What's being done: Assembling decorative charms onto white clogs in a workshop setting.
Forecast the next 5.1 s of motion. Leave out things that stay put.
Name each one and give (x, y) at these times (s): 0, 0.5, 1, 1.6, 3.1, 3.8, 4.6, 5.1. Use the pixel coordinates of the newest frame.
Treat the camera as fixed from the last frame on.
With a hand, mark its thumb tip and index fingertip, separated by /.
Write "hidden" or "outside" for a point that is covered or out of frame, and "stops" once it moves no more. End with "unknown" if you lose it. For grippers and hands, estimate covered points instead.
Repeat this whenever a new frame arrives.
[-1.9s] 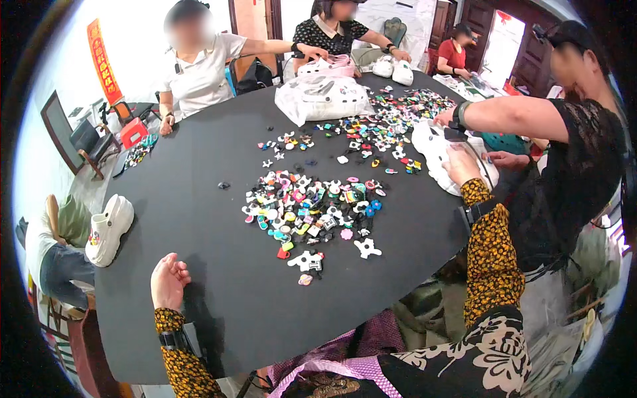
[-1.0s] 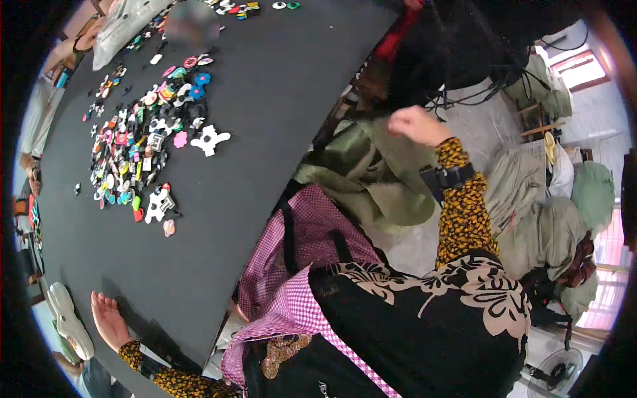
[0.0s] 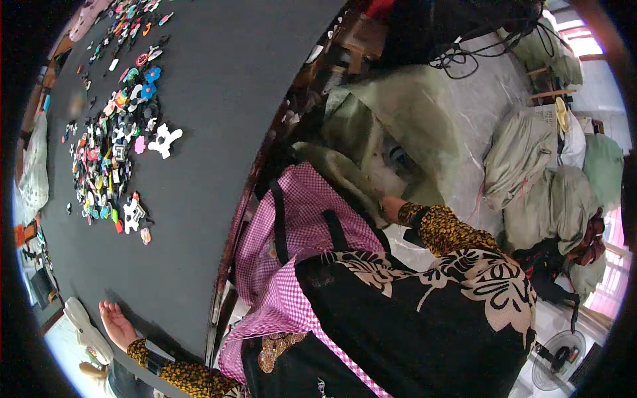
white clog with flower, pizza and bone charms: hidden hidden hidden hidden (63, 255) (86, 236) (88, 233) (101, 233)
white clog with flower and sunglasses charms: hidden hidden hidden hidden (100, 315) (122, 296) (124, 310) (145, 310)
clear plastic bag: hidden hidden hidden (424, 149) (93, 290) (129, 261) (121, 271) (132, 275)
green woven sack: (393, 144) (405, 136) (382, 139) stops
teal lettering charm: hidden hidden hidden hidden hidden hidden (83, 261) (99, 255)
round red charm: hidden hidden hidden hidden hidden (108, 307) (114, 320) (146, 324)
blue flip-flop charm: hidden hidden hidden hidden hidden hidden (102, 315) (132, 320)
blue-grey cartoon charm: hidden hidden hidden hidden hidden hidden (120, 303) (152, 302)
left hand: (101, 309)/(101, 300) (104, 288)/(104, 280) (107, 293)/(108, 288) (108, 281)/(109, 278) (105, 321)/(101, 301) (109, 314)/(113, 302) (108, 319)/(118, 306) (102, 286)/(110, 286)
right hand: (386, 219)/(384, 213) (413, 176)/(423, 168) (395, 130)/(393, 124) (444, 142)/(445, 145) (126, 335)/(122, 340) (135, 259)/(110, 280) (144, 250)/(129, 259) (143, 233)/(126, 232)

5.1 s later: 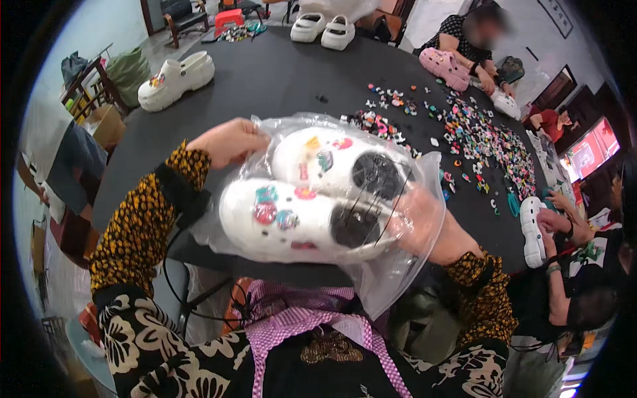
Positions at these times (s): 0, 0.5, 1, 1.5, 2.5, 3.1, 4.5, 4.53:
white clog with flower, pizza and bone charms: (343, 164) (384, 147) (418, 141) (390, 192) (404, 178) (404, 178) (390, 187) (389, 190)
white clog with flower and sunglasses charms: (299, 221) (350, 195) (417, 195) (341, 148) (316, 127) stops
clear plastic bag: (323, 204) (291, 175) (203, 152) (203, 132) (189, 146) (257, 215) (290, 202) (286, 202)
teal lettering charm: (324, 159) hidden hidden hidden (412, 157) (412, 157) (395, 161) (395, 167)
round red charm: (265, 212) (322, 152) (344, 127) (367, 104) (348, 107) stops
blue flip-flop charm: (266, 194) hidden hidden hidden (361, 114) stops
blue-grey cartoon charm: (287, 219) hidden hidden hidden hidden (339, 106) stops
left hand: (267, 141)/(264, 150) (222, 104)/(224, 106) (136, 125)/(138, 129) (119, 92)/(126, 83) (149, 167)/(127, 113) (271, 236)/(265, 198) (303, 243)/(331, 220) (302, 242)/(329, 222)
right hand: (395, 235)/(395, 221) (433, 219)/(437, 210) (492, 172)/(502, 185) (356, 167)/(371, 153) (309, 220)/(292, 196) (301, 259)/(300, 238) (348, 227)/(364, 215) (346, 231)/(361, 218)

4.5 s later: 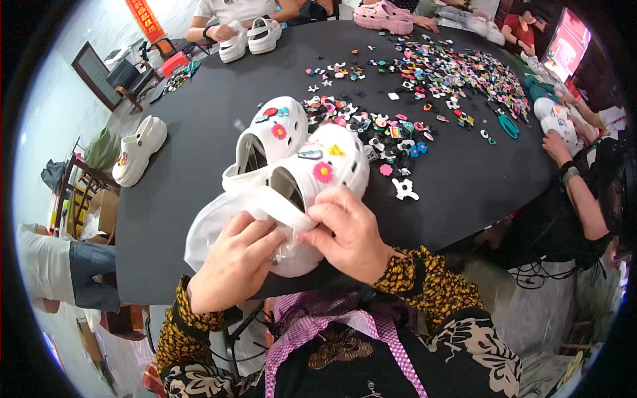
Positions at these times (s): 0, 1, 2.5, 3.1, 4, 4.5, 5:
white clog with flower, pizza and bone charms: (317, 181) (281, 198) (267, 202) (271, 201) (268, 214) (274, 211) (276, 205)
clear plastic bag: (237, 229) (180, 198) stops
teal lettering charm: (311, 154) (283, 182) (271, 188) hidden hidden hidden hidden
left hand: (268, 259)/(283, 233) (254, 223)/(251, 199) (264, 207)/(267, 200) (263, 210)/(265, 207) (248, 218)/(251, 207) (247, 216)/(252, 204) (259, 208)/(263, 203)
right hand: (304, 234)/(311, 217) (263, 270)/(246, 237) (288, 194)/(274, 176) (259, 200)/(262, 193) (274, 204)/(289, 188) (267, 196)/(286, 183) (285, 173)/(302, 169)

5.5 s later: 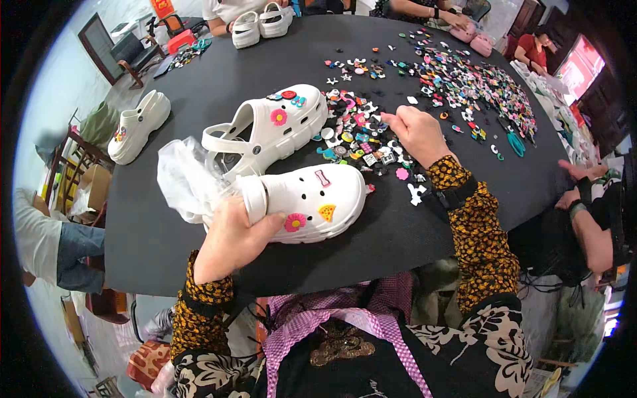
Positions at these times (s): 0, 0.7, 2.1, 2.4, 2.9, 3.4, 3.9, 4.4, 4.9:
white clog with flower, pizza and bone charms: (297, 205) (297, 200) (292, 191) stops
green woven sack: (436, 289) (436, 289) (436, 289) (453, 297) (449, 294) (438, 291) (443, 288) stops
left hand: (284, 216)/(287, 196) (243, 213)/(224, 183) (289, 209)/(280, 191) (266, 212)/(269, 190) (271, 215)/(277, 195) (275, 219)/(278, 198) (268, 216)/(269, 195) (279, 207)/(278, 202) (263, 203)/(269, 186)
right hand: (386, 118)/(400, 123) (333, 209)/(322, 191) (461, 281)/(474, 273) (429, 286)/(432, 281) (446, 290)/(464, 286) (420, 294)/(425, 296) (424, 285)/(425, 289) (415, 298)/(414, 295) (449, 316)/(449, 316)

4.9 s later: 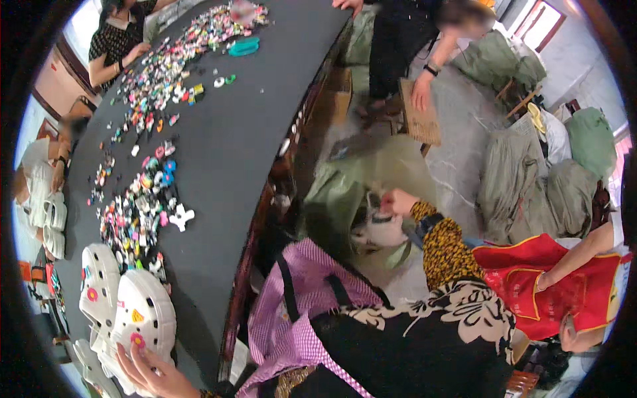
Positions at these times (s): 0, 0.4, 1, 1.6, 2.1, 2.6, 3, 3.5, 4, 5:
white clog with flower and sunglasses charms: (99, 289) (99, 289) (99, 289) (99, 289) (99, 289) (99, 289) (99, 289) (107, 296) (107, 309) (105, 316)
bagged pair of white clogs: (378, 224) (392, 203) (256, 40) (189, 74) (220, 53) (58, 194) stops
round red charm: (83, 276) (83, 276) (83, 276) (83, 276) (83, 276) (83, 276) (83, 276) (86, 272) (102, 279) (103, 290)
blue flip-flop charm: (88, 272) (88, 272) (88, 272) (88, 272) (88, 272) (88, 272) (88, 272) (92, 271) (106, 288) (115, 296)
blue-grey cartoon charm: hidden hidden hidden (81, 288) (81, 288) (81, 288) (81, 288) (87, 279) (97, 295) (102, 295)
left hand: (142, 353)/(130, 344) (140, 356)/(129, 346) (154, 351)/(142, 344) (149, 361)/(125, 353) (155, 354)/(123, 345) (149, 365)/(106, 363) (106, 368)/(88, 363) (86, 299)/(106, 309) (93, 309)/(105, 308) (95, 309)/(102, 307)
right hand: (383, 210)/(384, 208) (433, 165)/(435, 167) outside (246, 81)/(237, 69) (269, 54)/(262, 50) (134, 224)/(125, 221) (107, 268)/(102, 266) (93, 257)/(88, 254) (115, 270)/(95, 273) (106, 292)/(98, 287)

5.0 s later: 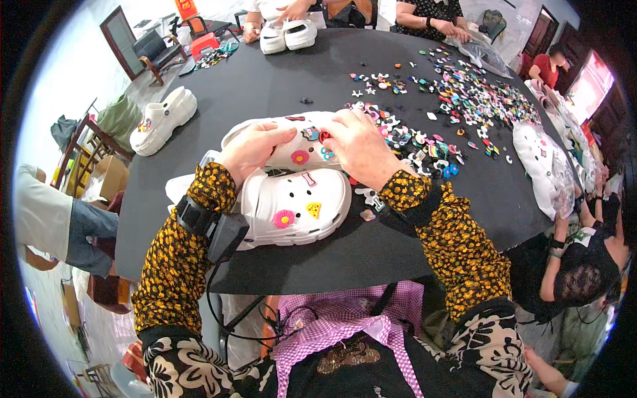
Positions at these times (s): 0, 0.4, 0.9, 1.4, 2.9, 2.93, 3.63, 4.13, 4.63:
round red charm: (324, 136) (328, 141) (348, 142) hidden hidden hidden hidden hidden hidden
blue-grey cartoon charm: (311, 133) (310, 136) (312, 132) (312, 131) (311, 130) (311, 130) (311, 145) (392, 136) hidden
right hand: (328, 142)/(326, 130) (327, 146)/(330, 137) (348, 142)/(353, 137) (331, 158)/(326, 146) (317, 139)/(311, 125) (317, 138)/(312, 125) (314, 150)/(313, 140) (391, 144)/(396, 136) (432, 143)/(431, 135)

